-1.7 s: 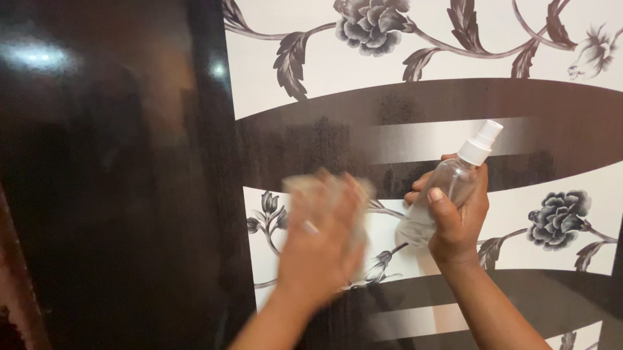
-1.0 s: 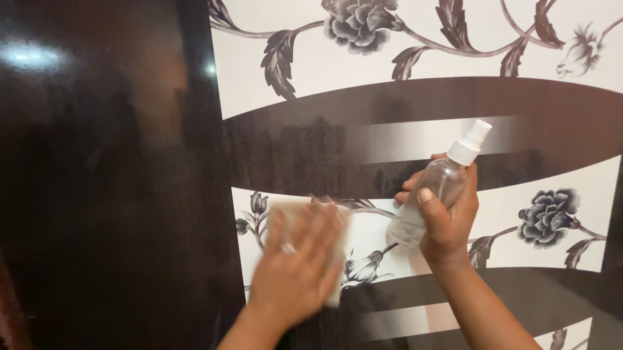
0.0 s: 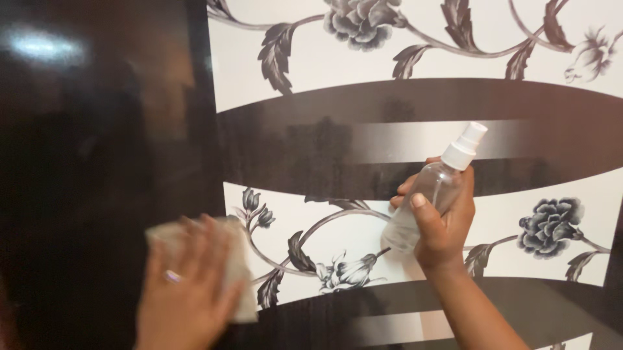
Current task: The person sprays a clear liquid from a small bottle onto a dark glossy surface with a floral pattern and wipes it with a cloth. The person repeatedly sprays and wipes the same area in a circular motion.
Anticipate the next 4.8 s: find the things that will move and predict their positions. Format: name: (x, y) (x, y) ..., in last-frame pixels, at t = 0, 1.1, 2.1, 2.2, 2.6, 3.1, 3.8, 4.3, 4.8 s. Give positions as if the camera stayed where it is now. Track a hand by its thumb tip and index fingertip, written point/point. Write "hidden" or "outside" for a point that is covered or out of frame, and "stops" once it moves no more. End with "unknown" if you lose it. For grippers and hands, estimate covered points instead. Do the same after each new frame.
beige cleaning cloth: (201, 269) (316, 257) (229, 228) (242, 197) (322, 290) (273, 204) (314, 191) (204, 218) (272, 299)
left hand: (243, 279)/(226, 229) (348, 276)/(345, 225) (272, 241)/(257, 188) (285, 203)/(265, 151) (358, 315)/(355, 259) (315, 211)/(293, 156) (352, 209)/(342, 155) (244, 221)/(226, 170) (296, 329)/(300, 278)
right hand: (416, 195)/(434, 162) (415, 198)/(432, 163) (417, 202)/(432, 166) (418, 203)/(434, 164) (420, 206)/(460, 148) (416, 206)/(469, 144) stops

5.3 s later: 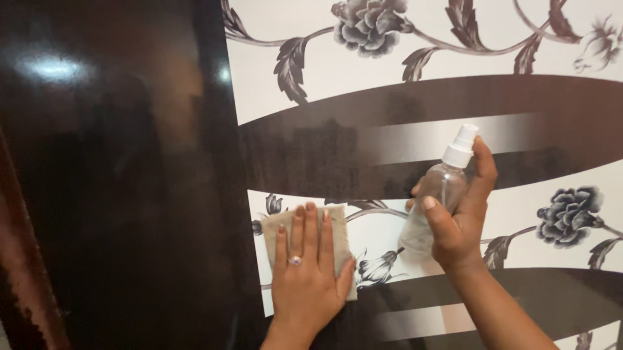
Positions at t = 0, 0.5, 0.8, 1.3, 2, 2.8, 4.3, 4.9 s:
clear spray bottle with white nozzle: (439, 191) (437, 190) (437, 191) (433, 195) (434, 191) (408, 265) (290, 263) (229, 259)
beige cleaning cloth: (310, 253) (314, 239) (288, 297) (315, 278) (333, 271) (336, 287) (332, 232) (372, 230)
left hand: (353, 258)/(323, 212) (358, 243)/(323, 200) (335, 304)/(308, 255) (360, 292)/(333, 241) (380, 291)/(356, 236) (375, 308)/(356, 254) (279, 230)/(273, 197) (243, 233)/(218, 186)
right hand: (426, 199)/(475, 138) (424, 201)/(472, 138) (422, 201)/(472, 139) (419, 203)/(468, 141) (418, 202)/(470, 144) (398, 260)/(442, 199) (306, 267)/(306, 214) (348, 239)/(346, 195)

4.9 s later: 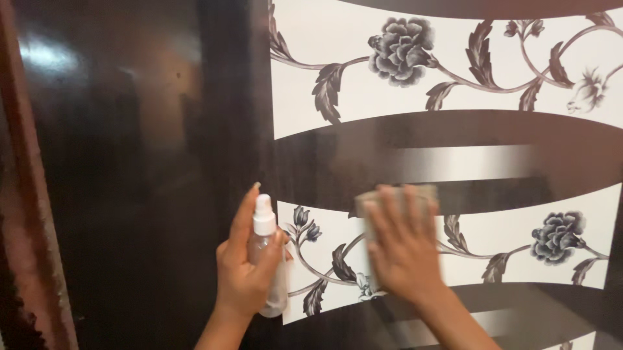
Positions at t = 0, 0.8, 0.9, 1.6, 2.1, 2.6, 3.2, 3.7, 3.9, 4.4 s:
beige cleaning cloth: (399, 233) (387, 290) (359, 264) (370, 191) (364, 277) (413, 248) (424, 230) (411, 155) (448, 235) (407, 156)
left hand: (282, 232)/(258, 185) (275, 245)/(253, 198) (276, 247)/(253, 199) stops
right hand: (374, 241)/(375, 199) (352, 326)/(333, 296) (329, 299)/(311, 269) (347, 217)/(341, 178) (324, 317)/(315, 271) (375, 248)/(390, 203) (377, 243)/(394, 189) (367, 173)/(378, 123) (399, 249)/(417, 201) (366, 172)/(373, 124)

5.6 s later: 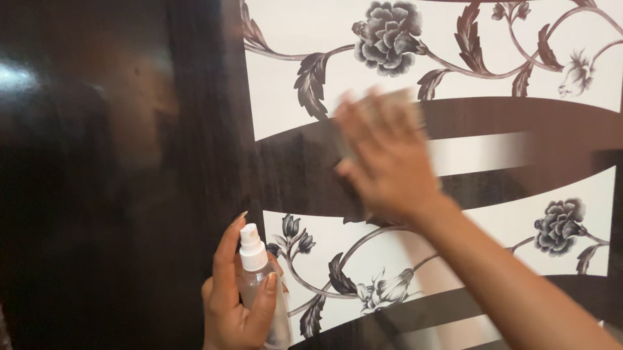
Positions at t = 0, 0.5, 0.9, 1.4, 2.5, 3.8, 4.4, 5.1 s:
beige cleaning cloth: (385, 146) (394, 272) (378, 121) (408, 133) (404, 260) (407, 292) (367, 275) (408, 266)
right hand: (340, 164)/(341, 109) (354, 302)/(346, 251) (336, 131)/(338, 78) (365, 125)/(390, 77) (370, 286)/(348, 245) (382, 342)/(355, 305) (308, 328)/(281, 284) (367, 287)/(363, 239)

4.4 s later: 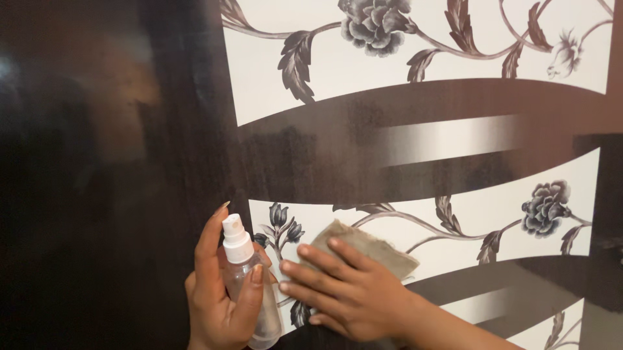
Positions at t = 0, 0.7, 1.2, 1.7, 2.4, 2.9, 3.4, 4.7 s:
beige cleaning cloth: (360, 264) (402, 254) (488, 155) (382, 175) (403, 184) (505, 170) (358, 230) (386, 178)
right hand: (300, 320)/(272, 275) (360, 275)/(356, 227) (457, 135)/(473, 92) (346, 176)/(357, 125) (366, 194)/(363, 149) (474, 159)/(490, 115) (327, 235)/(325, 190) (361, 172)/(368, 142)

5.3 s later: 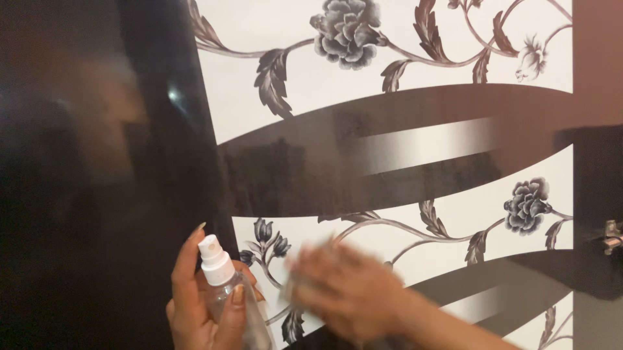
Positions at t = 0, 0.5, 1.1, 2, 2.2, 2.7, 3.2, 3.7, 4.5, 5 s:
clear spray bottle with white nozzle: (231, 297) (239, 298) (241, 295) (254, 290) (262, 292) (318, 294) (326, 295) (326, 288) (328, 293) (324, 298)
beige cleaning cloth: (333, 287) (437, 277) (465, 264) (409, 295) (436, 218) (416, 289) (510, 251) (538, 206) (574, 198) (465, 267)
left hand: (239, 280)/(200, 231) (241, 280)/(207, 231) (247, 277)/(208, 230) (261, 275)/(222, 224) (265, 273)/(223, 226) (319, 265)/(285, 223) (327, 267)/(295, 227) (330, 267)/(298, 230) (332, 277)/(300, 240) (330, 284)/(300, 245)
right hand: (322, 305)/(299, 285) (413, 269)/(418, 241) (449, 259)/(455, 221) (376, 331)/(382, 276) (415, 230)/(419, 186) (386, 285)/(373, 266) (506, 236)/(519, 205) (527, 199)/(549, 167) (566, 174)/(599, 157) (435, 302)/(430, 251)

